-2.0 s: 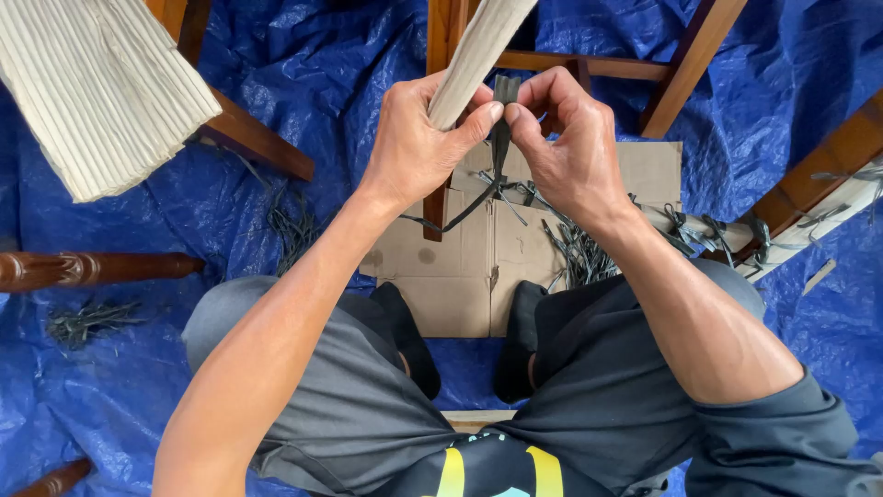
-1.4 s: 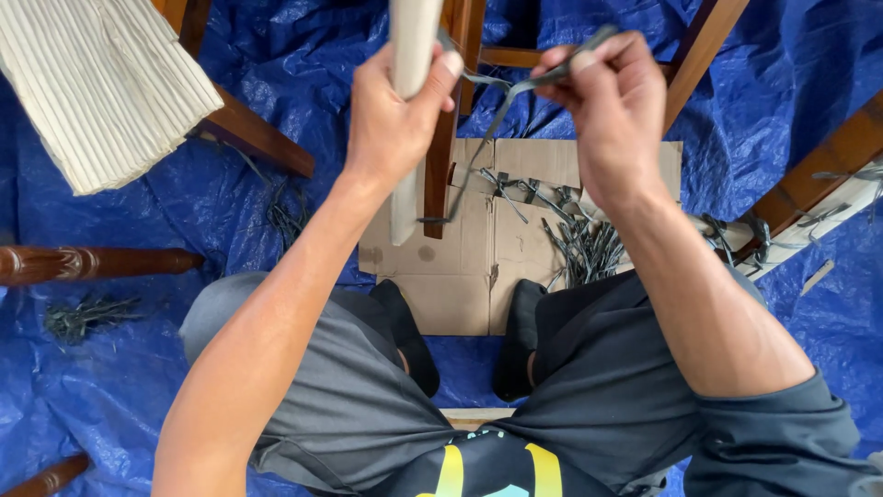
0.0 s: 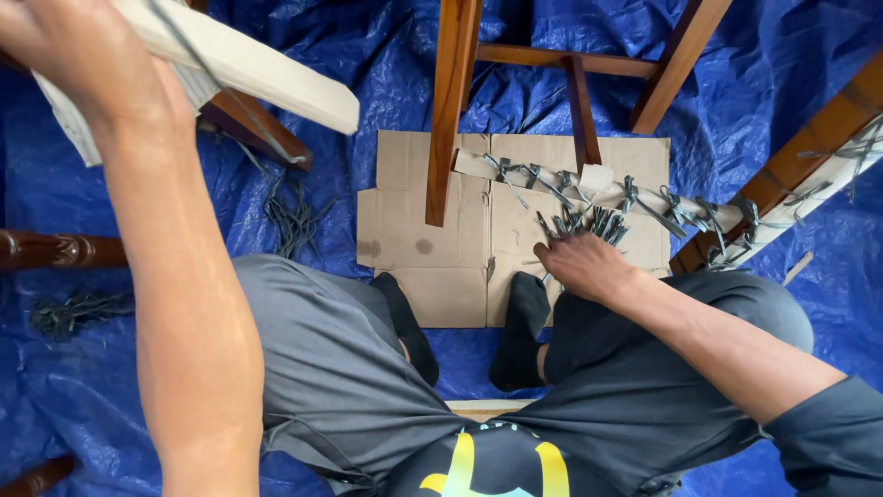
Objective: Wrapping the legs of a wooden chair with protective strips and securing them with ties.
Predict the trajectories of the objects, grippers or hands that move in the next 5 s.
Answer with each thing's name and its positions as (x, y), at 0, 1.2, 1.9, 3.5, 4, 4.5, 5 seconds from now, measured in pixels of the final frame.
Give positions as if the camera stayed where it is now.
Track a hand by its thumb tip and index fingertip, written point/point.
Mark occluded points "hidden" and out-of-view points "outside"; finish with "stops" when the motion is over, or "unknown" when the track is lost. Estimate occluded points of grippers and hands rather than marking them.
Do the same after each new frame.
cream corrugated protective strip: (235, 62) (425, 85) (448, 102) (451, 121) (447, 122) (446, 121) (445, 114)
dark gray plastic tie: (218, 83) (543, 120) (528, 139) (470, 135) (468, 135) (469, 132) hidden
dark gray plastic tie: (546, 237) (522, 250) stops
left hand: outside (472, 55)/(430, 59) (474, 53)/(429, 41) unknown
right hand: (549, 267)/(547, 252) (548, 80)/(521, 114) (536, 88)/(504, 120) (455, 119)/(474, 123) (453, 118)/(469, 119) (463, 119)/(464, 116) (474, 126)/(465, 115)

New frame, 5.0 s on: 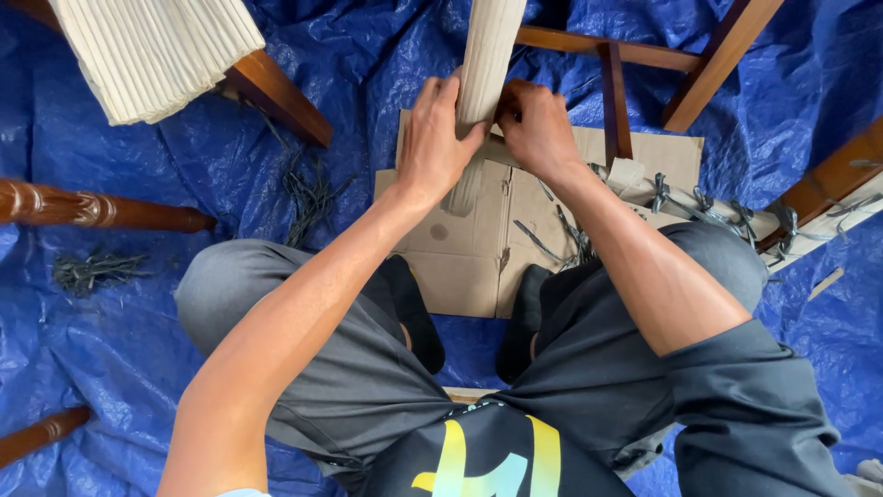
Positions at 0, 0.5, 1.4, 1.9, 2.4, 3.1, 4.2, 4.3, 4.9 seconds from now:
dark gray plastic tie: hidden hidden hidden hidden hidden (488, 116) (482, 156) (468, 151) (457, 120)
left hand: (482, 126)/(464, 73) (483, 134)/(465, 77) (479, 136)/(457, 70) (453, 122)/(460, 82) (452, 108)/(467, 94) (438, 104)/(431, 107) (449, 132)/(428, 145) (451, 134)/(431, 144) (456, 158)/(445, 159)
right hand: (508, 112)/(500, 99) (508, 114)/(495, 98) (493, 130)/(477, 105) (467, 134)/(472, 99) (465, 134)/(475, 98) (474, 138)/(521, 104) (490, 151)/(476, 138) (483, 153)/(478, 141) (466, 139)/(468, 124)

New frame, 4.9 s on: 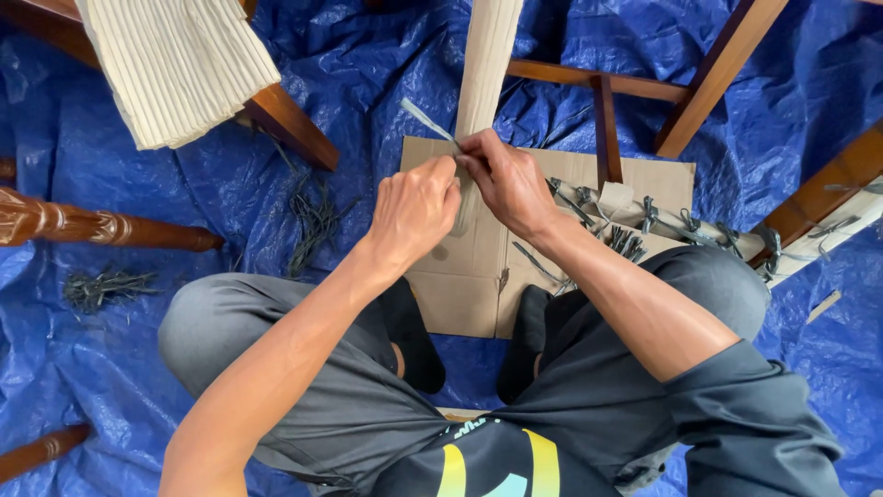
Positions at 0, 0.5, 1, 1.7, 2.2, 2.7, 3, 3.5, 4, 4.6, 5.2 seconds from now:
dark gray plastic tie: (455, 146) (454, 166) (458, 157) (459, 151) (465, 148) (462, 145) (465, 147) (466, 143) stops
left hand: (454, 180)/(444, 181) (468, 155)/(449, 166) (460, 164)/(454, 156) (432, 140)/(435, 152) (417, 139)/(422, 148) (420, 176)/(421, 196) (428, 178)/(431, 189) (438, 192)/(436, 199) (442, 198)/(424, 192) (426, 111)/(438, 116) (422, 113)/(431, 119)
right hand: (464, 163)/(466, 149) (467, 174)/(463, 167) (473, 171)/(466, 158) (485, 174)/(490, 169) (492, 147)/(501, 147) (488, 126)/(494, 132) (491, 129)/(497, 135) (495, 129)/(499, 133) (493, 129)/(499, 132) (504, 130)/(505, 133) (479, 149)/(483, 141)

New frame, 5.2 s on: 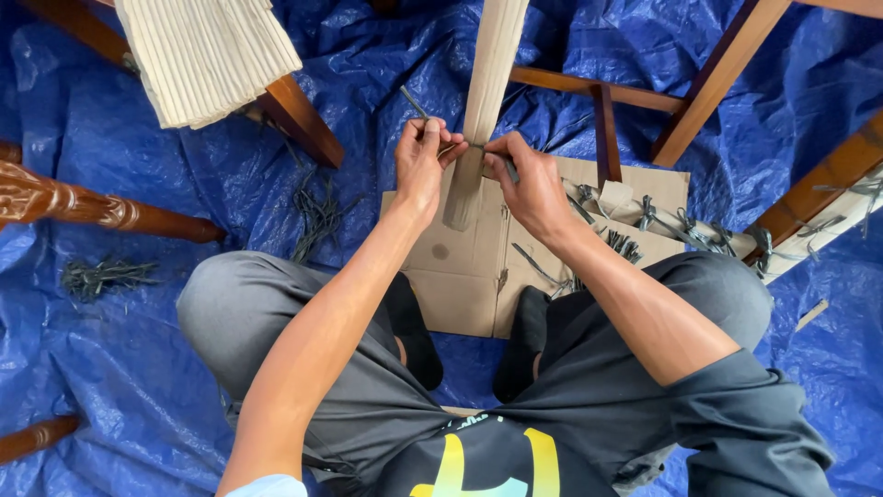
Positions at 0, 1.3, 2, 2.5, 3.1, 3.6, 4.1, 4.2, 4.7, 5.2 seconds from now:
left hand: (434, 121)/(442, 127) (475, 148)/(474, 126) (471, 155)/(473, 145) (468, 150)/(467, 140) (469, 149)/(467, 149) (473, 154)/(470, 149) (474, 162)/(470, 153) (472, 162)/(469, 153) (468, 160)/(462, 154) (466, 157)/(460, 151)
right hand: (489, 156)/(493, 148) (481, 151)/(477, 143) (487, 138)/(492, 132) (480, 159)/(485, 147) (482, 149)/(485, 151) (482, 149)/(486, 150) (475, 149)/(481, 143) (475, 151)/(481, 145) (493, 139)/(501, 148) (505, 133)/(514, 145)

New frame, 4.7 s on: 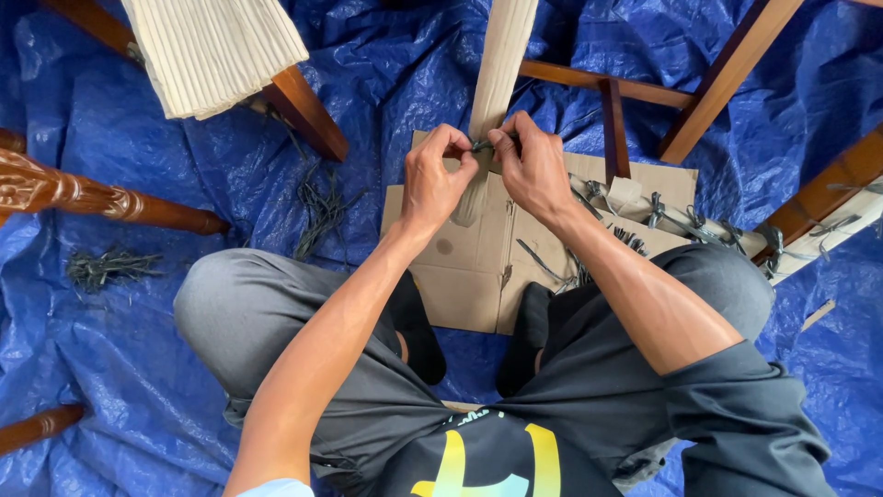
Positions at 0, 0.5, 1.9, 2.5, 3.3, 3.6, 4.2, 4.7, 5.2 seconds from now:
dark gray plastic tie: (481, 144) (485, 143) (497, 122) stops
left hand: (468, 153)/(463, 147) (466, 150)/(460, 144) (501, 137)/(493, 105) (564, 137)/(561, 104) (491, 122)/(476, 97) (527, 125)/(521, 100) (219, 408)/(203, 388) (291, 325)/(283, 335) (304, 300)/(301, 318)
right hand: (494, 131)/(502, 141) (506, 126)/(515, 138) outside outside outside outside (593, 257)/(599, 251) (601, 249)/(612, 242) (615, 241)/(626, 231)

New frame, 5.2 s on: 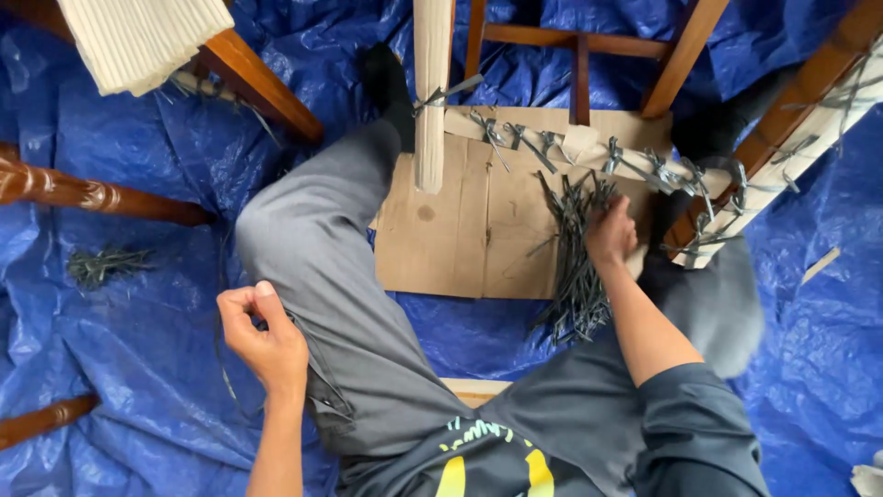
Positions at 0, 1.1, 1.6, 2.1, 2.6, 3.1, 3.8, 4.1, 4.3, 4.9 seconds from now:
dark gray plastic tie: (602, 204) (472, 153) (415, 130) (407, 151) (433, 153) (434, 142) (440, 153) (439, 150) (435, 141) (435, 148)
left hand: (264, 287)/(264, 305) (408, 142)/(420, 144) (424, 129)/(434, 130) (419, 141)/(422, 135) (426, 157)/(423, 142) (417, 143)/(415, 130) (435, 161)/(440, 140) (436, 155)/(437, 140) (427, 148)/(424, 138) (417, 153)/(409, 149)
right hand: (597, 217)/(608, 206) (474, 150)/(457, 148) (469, 156)/(466, 154) (475, 155)/(478, 161) (457, 166)/(461, 169) (464, 156)/(468, 162) (455, 158)/(454, 155) (450, 151)/(444, 134) (449, 152)/(447, 142) (457, 144)/(457, 138)

